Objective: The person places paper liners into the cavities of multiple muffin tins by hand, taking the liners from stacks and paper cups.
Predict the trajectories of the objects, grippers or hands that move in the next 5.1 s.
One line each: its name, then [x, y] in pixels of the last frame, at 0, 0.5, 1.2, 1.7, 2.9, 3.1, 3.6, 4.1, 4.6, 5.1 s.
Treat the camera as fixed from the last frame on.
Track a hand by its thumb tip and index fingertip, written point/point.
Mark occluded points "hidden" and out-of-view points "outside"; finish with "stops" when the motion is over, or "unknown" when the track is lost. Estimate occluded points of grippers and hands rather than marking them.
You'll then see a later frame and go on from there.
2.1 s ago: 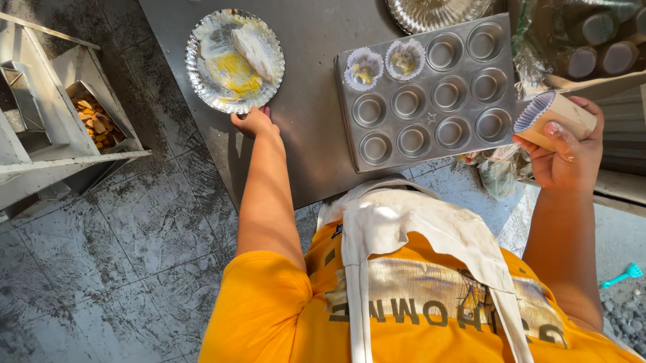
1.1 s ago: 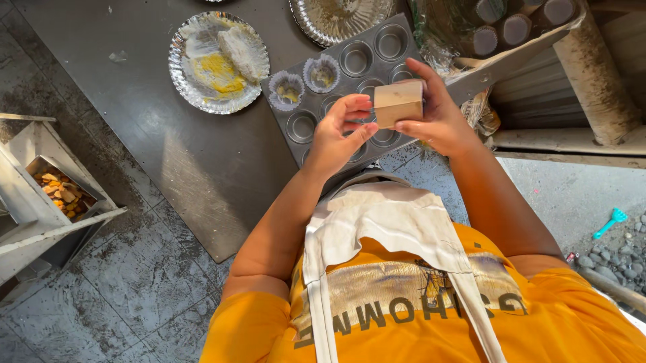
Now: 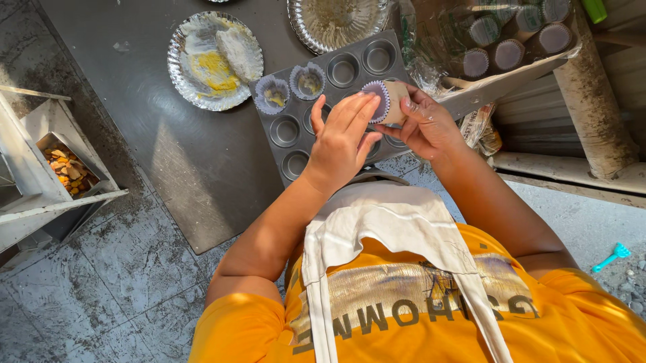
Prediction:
brown cardboard sleeve: [396, 103] [384, 98] [398, 104] [411, 106] [489, 136] [478, 131] [404, 101] [388, 99] [398, 110] [443, 126]
stack of white paper liners: [376, 102] [363, 96] [382, 98] [397, 100] [477, 122] [467, 118] [384, 93] [373, 92] [383, 101] [432, 111]
white paper liner: hidden hidden [201, 43] [228, 48] [356, 57] [361, 57] [351, 54] stops
white paper liner: hidden hidden hidden hidden hidden hidden hidden [248, 43] [228, 62] [316, 22]
left hand: [374, 133]/[374, 105] [362, 118]/[358, 111] [209, 49]/[207, 48] [238, 67]/[242, 64] [372, 87]/[360, 66] [385, 86]/[370, 64] [377, 115]/[385, 104] [253, 53]/[250, 49] [238, 73]/[240, 70] [312, 26]/[317, 21]
right hand: [407, 99]/[394, 85] [397, 94]/[386, 87] [409, 94]/[399, 88] [423, 98]/[413, 90] [510, 130]/[493, 113] [499, 123]/[482, 108] [415, 94]/[402, 87] [397, 89]/[391, 83] [407, 100]/[399, 95] [460, 117]/[449, 106]

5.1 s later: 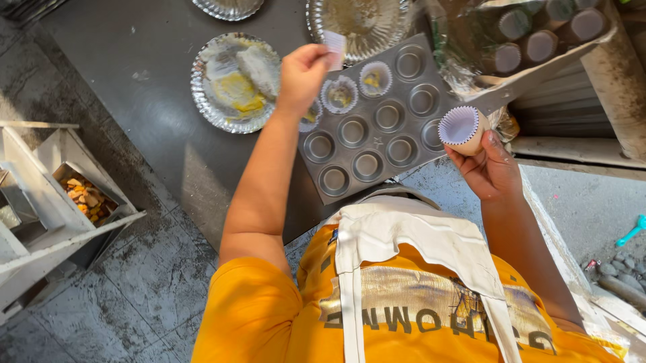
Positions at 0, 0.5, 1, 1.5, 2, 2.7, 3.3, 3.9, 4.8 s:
brown cardboard sleeve: [472, 140] [529, 157] [462, 114] [405, 113] [449, 123] [456, 117] [464, 125] [401, 132] [448, 127]
stack of white paper liners: [459, 126] [518, 141] [446, 108] [386, 109] [436, 108] [441, 102] [445, 113] [379, 136] [433, 116]
white paper liner: [333, 49] [410, 54] [407, 61] stops
white paper liner: hidden hidden hidden [351, 106] [221, 76] [281, 126] [312, 145] [318, 150] [318, 150]
left hand: [331, 55]/[334, 49] [420, 82]/[412, 67] [442, 133]/[441, 113] [359, 126]/[348, 120] [230, 89]/[232, 86] [280, 139]/[279, 136] [336, 161]/[320, 148] [378, 163]/[385, 151] [251, 99]/[254, 95]
right hand: [490, 132]/[475, 119] [551, 151]/[531, 137] [477, 106]/[459, 97] [415, 103]/[402, 98] [462, 110]/[452, 101] [473, 105]/[457, 93] [477, 114]/[459, 100] [410, 125]/[397, 119] [459, 117]/[448, 108]

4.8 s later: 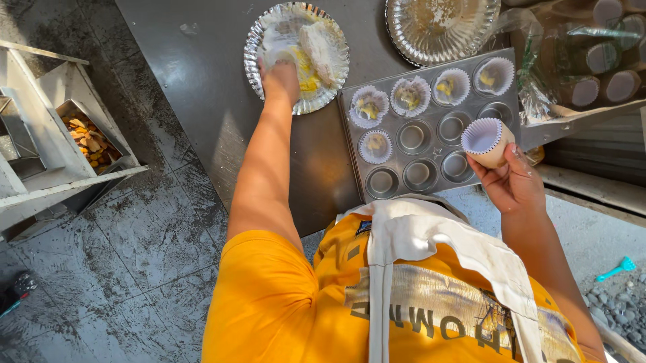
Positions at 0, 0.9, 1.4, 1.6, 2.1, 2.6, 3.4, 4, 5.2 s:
brown cardboard sleeve: [496, 151] [519, 158] [507, 157] [493, 155] [469, 144] [488, 145] [526, 153] [563, 174] [400, 112]
stack of white paper liners: [482, 136] [499, 139] [486, 142] [468, 146] [450, 133] [470, 131] [504, 132] [538, 150] [376, 105]
white paper liner: [280, 58] [392, 131] [402, 138] stops
white paper liner: hidden hidden hidden hidden [448, 149] [275, 41] [376, 107] [446, 120] [431, 153]
left hand: [287, 73]/[290, 69] [391, 149]/[392, 144] [456, 178]/[458, 161] [459, 180]/[474, 171] [430, 159]/[429, 153] [287, 56]/[288, 55] [361, 108]/[363, 101] [434, 140]/[431, 129] [333, 120]/[326, 118]
right hand: [511, 145]/[499, 132] [540, 154]/[523, 137] [529, 153]/[510, 136] [508, 154]/[491, 141] [484, 141]/[469, 128] [506, 139]/[493, 126] [550, 152]/[536, 129] [589, 173]/[571, 149] [411, 103]/[397, 97]

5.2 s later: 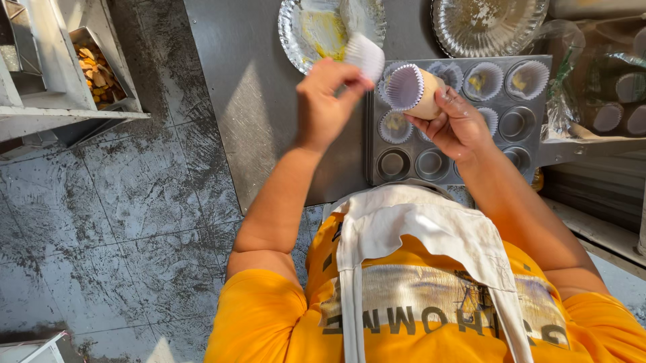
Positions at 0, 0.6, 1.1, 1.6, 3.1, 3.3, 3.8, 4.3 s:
brown cardboard sleeve: [428, 97] [437, 89] [496, 104] [557, 130] [438, 86] [414, 76] [507, 77] [575, 101]
stack of white paper liners: [404, 88] [413, 79] [481, 84] [559, 108] [390, 66] [380, 80] stops
white paper liner: [364, 57] [307, 30] [356, 62] [470, 127] [508, 119] stops
left hand: [363, 86]/[357, 83] [316, 46]/[321, 44] [344, 70]/[348, 62] [464, 153]/[472, 148] [384, 68]/[380, 64] [387, 81]/[387, 80] [299, 35]/[298, 34] [312, 47]/[304, 32]
right hand: [441, 89]/[428, 82] [452, 82]/[434, 73] [521, 92]/[494, 78] [599, 120]/[567, 104] [467, 82]/[443, 72] [442, 72]/[420, 66] [541, 77]/[518, 66] [612, 109]/[587, 95]

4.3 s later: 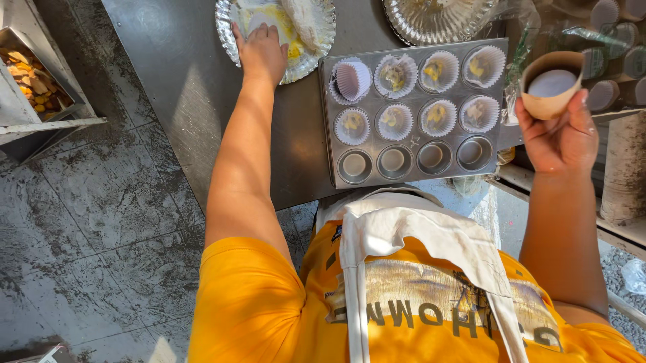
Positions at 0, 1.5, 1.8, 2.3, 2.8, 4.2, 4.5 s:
brown cardboard sleeve: [551, 86] [566, 101] [554, 114] [533, 118] hidden [496, 6] [496, 6]
stack of white paper liners: [351, 80] [351, 80] [357, 73] [488, 99] [475, 120] [502, 113] [507, 102]
white paper liner: [258, 24] [339, 156] [341, 145] stops
white paper liner: hidden hidden hidden hidden hidden [236, 8] [251, 19]
left hand: [281, 46]/[271, 31] [358, 181]/[355, 161] [363, 83]/[345, 69] [446, 111]/[448, 96] [440, 124]/[441, 111] [251, 25]/[251, 16] [254, 18]/[254, 18]
right hand: [587, 92]/[562, 78] [597, 109]/[571, 91] [582, 118]/[558, 97] [542, 123]/[526, 105] [556, 48]/[572, 28] [541, 110]/[510, 105] [544, 95]/[513, 91]

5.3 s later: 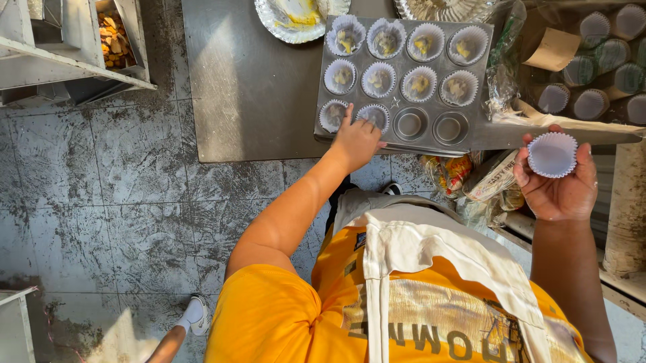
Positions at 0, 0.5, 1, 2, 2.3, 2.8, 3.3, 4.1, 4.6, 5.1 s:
stack of white paper liners: [552, 154] [487, 142] [458, 122] [482, 128] [495, 131] [517, 159] [509, 142] [521, 136] [515, 130] [518, 127]
white paper liner: [373, 119] [395, 112] stops
white paper liner: hidden hidden [452, 115] [331, 23] [329, 22] outside [304, 19] outside [309, 8] [305, 16]
left hand: [379, 145]/[373, 133] [430, 155]/[436, 135] [444, 146]/[448, 137] [334, 31]/[329, 30] [315, 24]/[313, 22] outside [310, 37]/[310, 33] outside [315, 27]/[318, 23] [303, 22]/[307, 22]
right hand: [588, 151]/[556, 141] [520, 127]/[488, 121] [480, 109]/[450, 103] [507, 118]/[479, 111] [523, 118]/[493, 110] [546, 151]/[518, 145] [538, 135]/[511, 131] [549, 133]/[523, 127] [541, 127]/[517, 122] [545, 124]/[521, 120]

